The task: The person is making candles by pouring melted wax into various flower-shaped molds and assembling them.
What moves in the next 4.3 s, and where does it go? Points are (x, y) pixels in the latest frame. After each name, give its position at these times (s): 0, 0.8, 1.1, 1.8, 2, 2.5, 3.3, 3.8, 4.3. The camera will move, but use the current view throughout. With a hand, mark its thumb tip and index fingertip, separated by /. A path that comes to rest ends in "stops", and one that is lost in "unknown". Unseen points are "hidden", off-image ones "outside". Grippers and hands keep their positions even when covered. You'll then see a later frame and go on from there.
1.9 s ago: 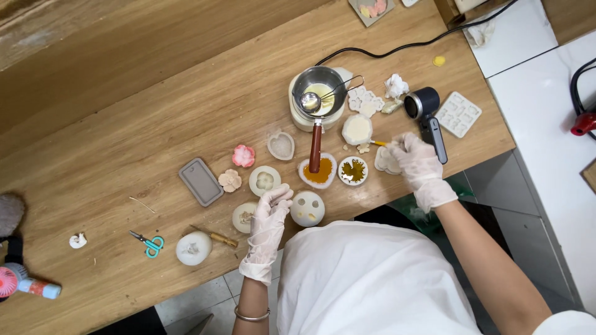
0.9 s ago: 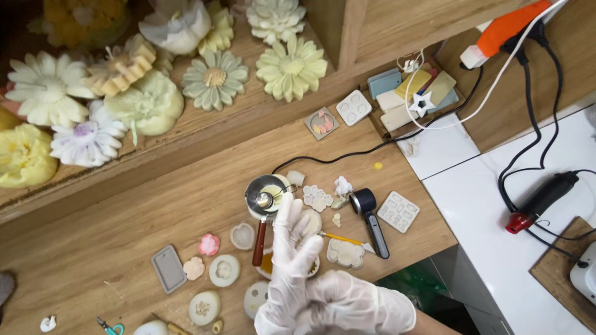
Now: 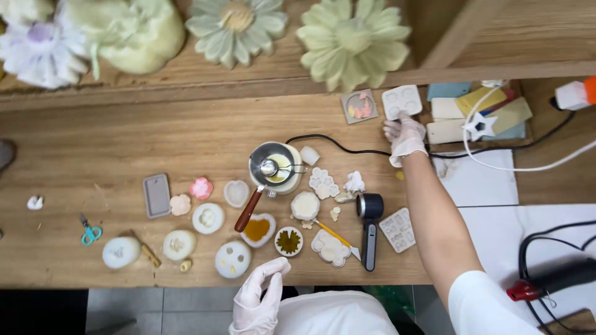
steel saucepan with wooden handle: (271, 165) (271, 165) (271, 165) (271, 165) (271, 165) (256, 170) (260, 188) (261, 197) (278, 207)
metal spoon with wire handle: (273, 167) (273, 167) (273, 167) (273, 167) (273, 167) (273, 167) (275, 184) (275, 199) (291, 210)
white square mold with four flower cavities: (401, 101) (383, 267) (358, 295) (325, 271) (321, 269) stops
white cloud-shaped mold: (331, 248) (336, 258) (330, 254) (334, 237) stops
yellow-handled craft tool: (336, 236) (336, 236) (336, 236) (330, 228) (292, 231) stops
black handheld thermometer gun: (370, 225) (370, 225) (370, 225) (362, 225) (357, 224) stops
left hand: (279, 277)/(283, 264) (323, 250)/(324, 246) (315, 257)/(326, 237) (324, 245)/(326, 223) (314, 256)/(316, 231) (222, 205)/(237, 206) (238, 234)/(236, 234) (241, 253)/(242, 241) (253, 252)/(252, 254)
right hand: (401, 111)/(396, 114) (389, 291)/(378, 267) (358, 316)/(348, 307) (321, 286)/(317, 286) (314, 284)/(318, 294) (285, 183)/(300, 172) (272, 192)/(270, 189) (291, 195)/(289, 197) (315, 210)/(308, 210)

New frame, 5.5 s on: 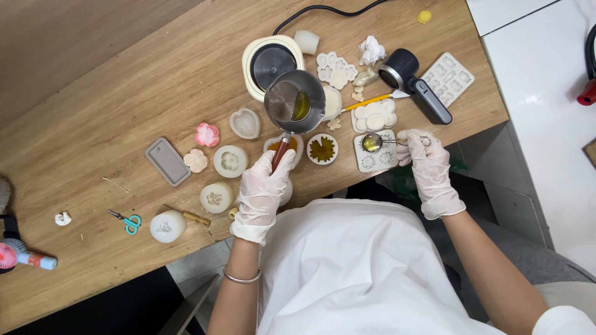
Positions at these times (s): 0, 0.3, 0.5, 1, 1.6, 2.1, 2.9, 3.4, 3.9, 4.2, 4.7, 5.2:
steel saucepan with wooden handle: (295, 101) (291, 103) (295, 105) (301, 106) (340, 112) (351, 108) (335, 107) (323, 106) (314, 106) (316, 106) (324, 109) (353, 108)
metal spoon with wire handle: (375, 142) (377, 141) (376, 141) (370, 142) (366, 134) (365, 131) (369, 133) (376, 142) (377, 141) (376, 140) (388, 137) (366, 133)
left hand: (291, 155)/(286, 159) (287, 159)/(283, 160) (291, 158)/(285, 161) (295, 159)/(289, 165) (321, 167)/(315, 167) (324, 167)/(315, 161) (318, 164)/(313, 157) (311, 163)/(308, 159) (304, 161)/(301, 161) (304, 162)/(301, 158) (312, 163)/(307, 159) (327, 164)/(321, 150)
right hand: (411, 135)/(401, 137) (409, 136)/(401, 136) (402, 138)/(396, 136) (376, 155)/(375, 148) (415, 122)/(402, 124) (420, 115)/(403, 121) (424, 119)/(408, 125) (412, 131)/(402, 134) (401, 135)/(393, 136) (399, 136)/(392, 136) (443, 126)/(427, 131) (422, 117)/(405, 124)

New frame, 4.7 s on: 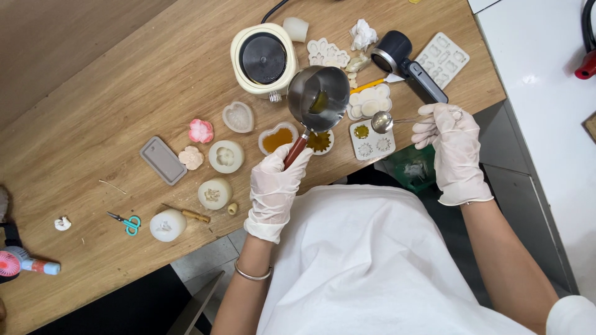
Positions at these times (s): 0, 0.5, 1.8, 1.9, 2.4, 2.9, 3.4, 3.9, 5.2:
steel saucepan with wooden handle: (319, 98) (349, 94) (364, 77) (363, 77) (363, 80) (360, 78) (338, 69) (309, 77) (293, 86)
metal spoon with wire handle: (386, 122) (364, 119) (395, 93) (395, 94) (381, 102) (377, 103) (381, 101) (397, 115) (395, 123)
left hand: (309, 153)/(304, 149) (324, 152)/(316, 138) (320, 143)/(313, 121) (319, 144)/(313, 121) (319, 145)/(313, 121) (318, 144)/(311, 123) (316, 141)/(307, 122) (299, 143)/(291, 127) (286, 150)/(277, 133)
right hand: (441, 105)/(425, 112) (418, 96)/(401, 105) (439, 68)/(418, 78) (440, 67)/(418, 78) (440, 69)/(418, 79) (440, 70)/(418, 81) (451, 76)/(429, 85) (454, 102)/(437, 107) (432, 112)/(421, 116)

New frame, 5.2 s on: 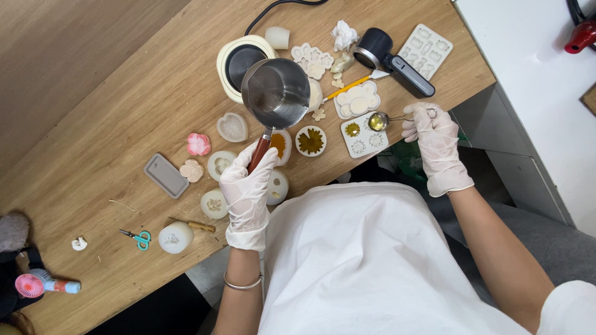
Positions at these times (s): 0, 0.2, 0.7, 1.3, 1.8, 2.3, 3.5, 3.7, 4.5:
steel saucepan with wooden handle: (276, 93) (276, 93) (276, 95) (283, 98) (288, 99) (292, 99) (300, 100) (321, 95) (338, 48)
metal spoon with wire handle: (382, 121) (381, 121) (378, 121) (379, 120) (379, 119) (370, 122) (363, 119) (338, 121) (400, 58)
left hand: (274, 155)/(264, 140) (275, 154)/(265, 139) (274, 154)/(265, 141) (279, 155)/(270, 141) (283, 157)/(276, 143) (284, 157)/(276, 142) (288, 158)/(275, 142) (295, 157)/(283, 135) (277, 126)/(269, 92)
right hand: (416, 107)/(407, 112) (411, 111)/(404, 112) (388, 133)/(388, 127) (387, 134)/(386, 125) (387, 133)/(384, 125) (380, 139)/(377, 130) (407, 114)/(396, 113) (393, 98)/(375, 107) (423, 25)/(401, 44)

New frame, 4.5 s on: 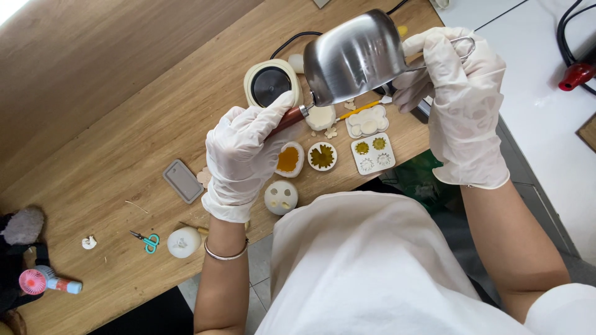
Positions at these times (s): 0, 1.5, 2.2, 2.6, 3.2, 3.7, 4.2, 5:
steel saucepan with wooden handle: (354, 59) (343, 47) (316, 54) (272, 101) (262, 115) (258, 120) (250, 121) (274, 98)
metal spoon with wire handle: (410, 68) (362, 79) (370, 90) (393, 128) (389, 130) (396, 127) (424, 96) (438, 34)
left hand: (295, 128)/(291, 94) (297, 125)/(286, 96) (302, 134)/(287, 112) (271, 160)/(263, 146) (265, 174)/(255, 161) (259, 174)/(253, 164) (251, 173)/(251, 167) (304, 145)/(317, 147)
right hand: (430, 39)/(411, 56) (445, 41)/(419, 59) (446, 60)/(423, 70) (421, 135)/(415, 130) (398, 156)/(392, 143) (402, 153)/(399, 140) (469, 113)/(458, 111) (477, 28)/(492, 4)

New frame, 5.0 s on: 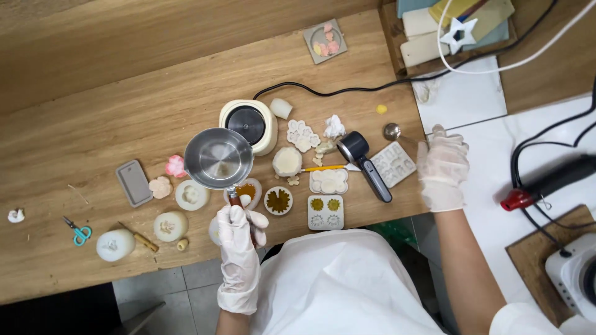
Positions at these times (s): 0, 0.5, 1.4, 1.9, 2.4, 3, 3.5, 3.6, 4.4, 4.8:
steel saucepan with wooden handle: (219, 158) (259, 165) (245, 150) (262, 166) (256, 166) (259, 171) (256, 177) (253, 173) (268, 191) (266, 174)
metal spoon with wire handle: (395, 133) (334, 94) stops
crumpled wax-stained tissue: (327, 146) (327, 144) (251, 140) (272, 158) (272, 176) (277, 150) (274, 174) (274, 179) (268, 175) (270, 173)
left hand: (232, 211)/(247, 213) (272, 214)/(280, 212) (253, 199)/(259, 198) (257, 214)/(259, 210) (256, 219)/(252, 217) (259, 226)/(260, 221) (248, 230)/(245, 227) (248, 230)/(246, 225) (247, 222)/(255, 222) (259, 226)/(262, 217)
right hand: (420, 145)/(436, 130) (329, 132)/(332, 124) (250, 154)/(247, 142) (280, 172)/(275, 169) (266, 181)/(264, 173) (272, 158)/(270, 157) (282, 186)/(273, 174) (282, 193)/(269, 180) (279, 183)/(264, 177) (263, 181)/(257, 176)

